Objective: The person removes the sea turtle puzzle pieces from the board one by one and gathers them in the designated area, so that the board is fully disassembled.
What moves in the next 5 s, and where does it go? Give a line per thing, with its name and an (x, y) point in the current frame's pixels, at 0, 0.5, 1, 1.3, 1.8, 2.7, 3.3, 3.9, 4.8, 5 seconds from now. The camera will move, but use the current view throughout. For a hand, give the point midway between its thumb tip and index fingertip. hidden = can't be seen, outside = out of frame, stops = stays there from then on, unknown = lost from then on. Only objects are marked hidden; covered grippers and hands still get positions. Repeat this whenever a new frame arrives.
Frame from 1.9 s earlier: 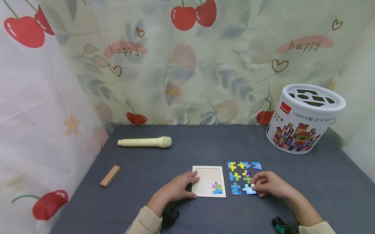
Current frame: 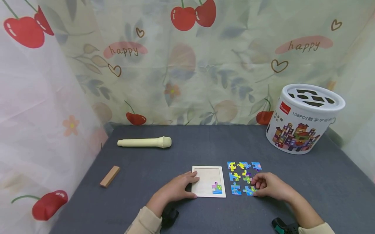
pink, green and blue corner puzzle piece: (217, 189) (217, 189) (217, 189) (217, 189) (217, 188) (230, 188) (249, 192) (262, 191) (265, 191) (265, 191)
right hand: (249, 187) (233, 178) (217, 181) (215, 184) (215, 183) (227, 181) (246, 183) (258, 182) stops

